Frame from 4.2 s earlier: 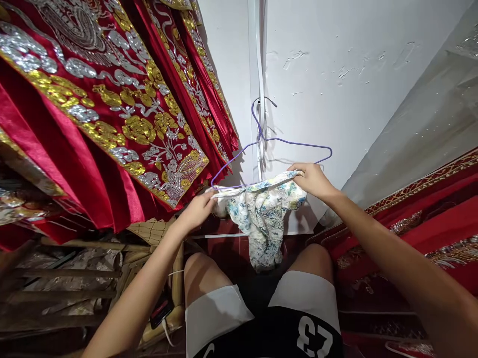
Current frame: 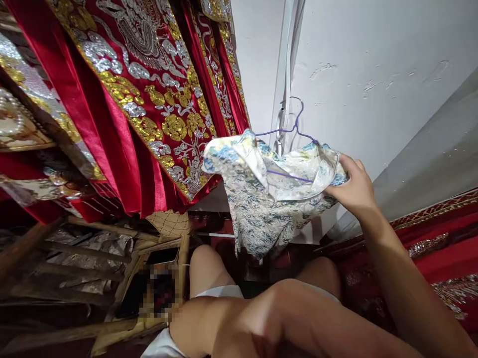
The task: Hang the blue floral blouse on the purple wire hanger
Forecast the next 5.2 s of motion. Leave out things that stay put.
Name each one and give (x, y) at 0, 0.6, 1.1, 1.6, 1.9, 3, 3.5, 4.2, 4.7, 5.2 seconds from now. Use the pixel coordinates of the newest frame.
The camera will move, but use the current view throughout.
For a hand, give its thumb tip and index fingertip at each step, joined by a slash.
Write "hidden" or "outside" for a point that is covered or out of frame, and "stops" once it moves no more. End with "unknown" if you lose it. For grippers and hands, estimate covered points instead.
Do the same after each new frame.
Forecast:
blue floral blouse: (269, 204) (274, 210) (276, 194) (266, 198) (276, 206) (281, 203) (282, 210) (285, 250) (267, 226) (276, 213)
right hand: (321, 183)/(330, 155) (299, 196)/(308, 179) (276, 200)/(279, 204) (275, 209)/(276, 214) (275, 237)/(275, 245) (287, 189)/(293, 199) (287, 233)/(286, 242) (282, 248)/(279, 239) (290, 187)/(281, 182) (314, 197)/(309, 196)

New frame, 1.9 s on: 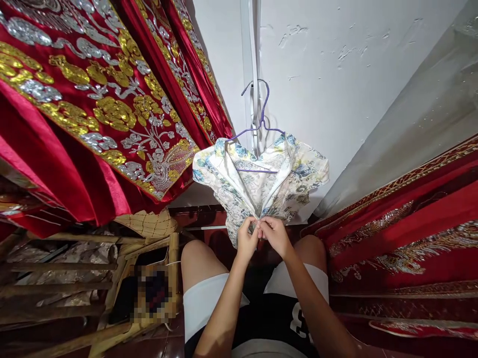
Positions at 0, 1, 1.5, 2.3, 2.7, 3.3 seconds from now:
blue floral blouse: (258, 194) (259, 191) (264, 197) (267, 237) (251, 215) (256, 201)
left hand: (258, 224)/(258, 225) (247, 148)/(251, 155) (214, 200)/(216, 196) (262, 224)/(269, 212) (220, 221)/(223, 219) (224, 161)/(229, 161)
right hand: (259, 225)/(259, 232) (266, 175)/(272, 185) (269, 219)/(269, 228) (263, 235)/(261, 227) (271, 173)/(262, 169) (293, 180)/(289, 180)

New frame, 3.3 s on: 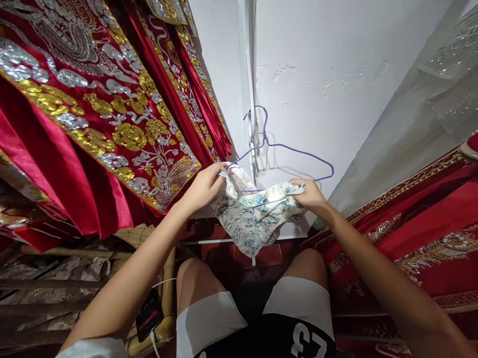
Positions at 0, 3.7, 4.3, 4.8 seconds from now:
blue floral blouse: (254, 214) (233, 212) (233, 213) (245, 213)
right hand: (289, 194)/(285, 193) (253, 233)/(254, 241) (250, 234)/(251, 240) (263, 236)/(270, 250)

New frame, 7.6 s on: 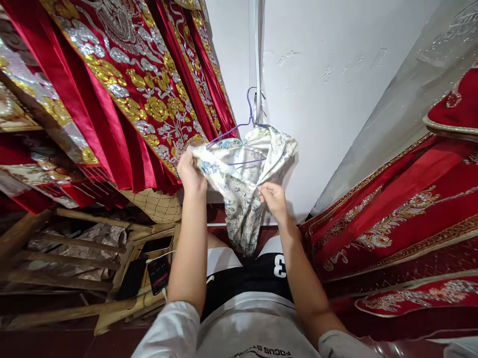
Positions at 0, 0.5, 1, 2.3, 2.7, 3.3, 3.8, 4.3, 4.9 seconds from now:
blue floral blouse: (245, 189) (264, 188) (266, 210) (241, 193) (257, 188) (257, 194) (256, 189) (234, 205) (200, 229)
purple wire hanger: (246, 139) (246, 139) (246, 139) (246, 139) (262, 129) (251, 127) (252, 127) (228, 143) (184, 171)
left hand: (188, 145)/(195, 150) (223, 189)/(224, 189) (272, 193)/(272, 195) (221, 151)/(229, 142) (221, 142)/(228, 143) (227, 135)/(231, 129) (224, 133)/(219, 141) unknown
right hand: (258, 189)/(259, 197) (273, 198)/(273, 207) (281, 183)/(255, 193) (262, 163)/(271, 168) (291, 149)/(297, 137) unknown

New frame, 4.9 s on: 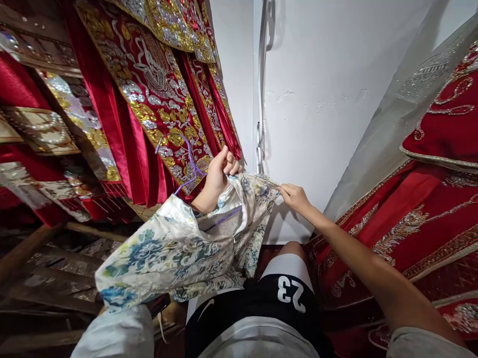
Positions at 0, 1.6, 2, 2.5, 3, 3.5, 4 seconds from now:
blue floral blouse: (205, 244) (247, 208) (251, 201) (257, 202) (256, 204) (257, 200) (261, 200)
purple wire hanger: (200, 189) (270, 159) (260, 161) (266, 160) stops
left hand: (228, 140)/(230, 166) (228, 176)/(239, 182) (245, 218)/(239, 206) (260, 232)/(251, 216) (259, 233)/(252, 219) (254, 229)/(251, 226) (264, 226)/(262, 229)
right hand: (277, 190)/(280, 199) (292, 183)/(295, 160) (270, 187)/(267, 157) (271, 211)/(271, 222) (271, 216)/(270, 220) (265, 220)/(265, 225) (263, 202)/(263, 206)

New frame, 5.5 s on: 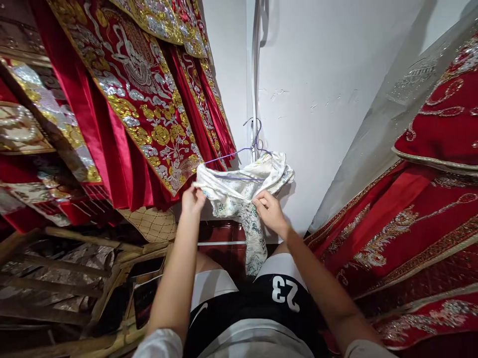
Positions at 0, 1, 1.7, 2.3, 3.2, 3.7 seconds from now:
blue floral blouse: (248, 199) (252, 240) (248, 224) (251, 215) (243, 215) (262, 210)
purple wire hanger: (246, 162) (246, 162) (246, 162) (246, 162) (267, 164) (261, 154)
left hand: (199, 187)/(199, 186) (266, 229)/(269, 233) (223, 215)/(214, 221) (221, 192)/(216, 196) (222, 162)/(231, 156) (224, 158)/(225, 156)

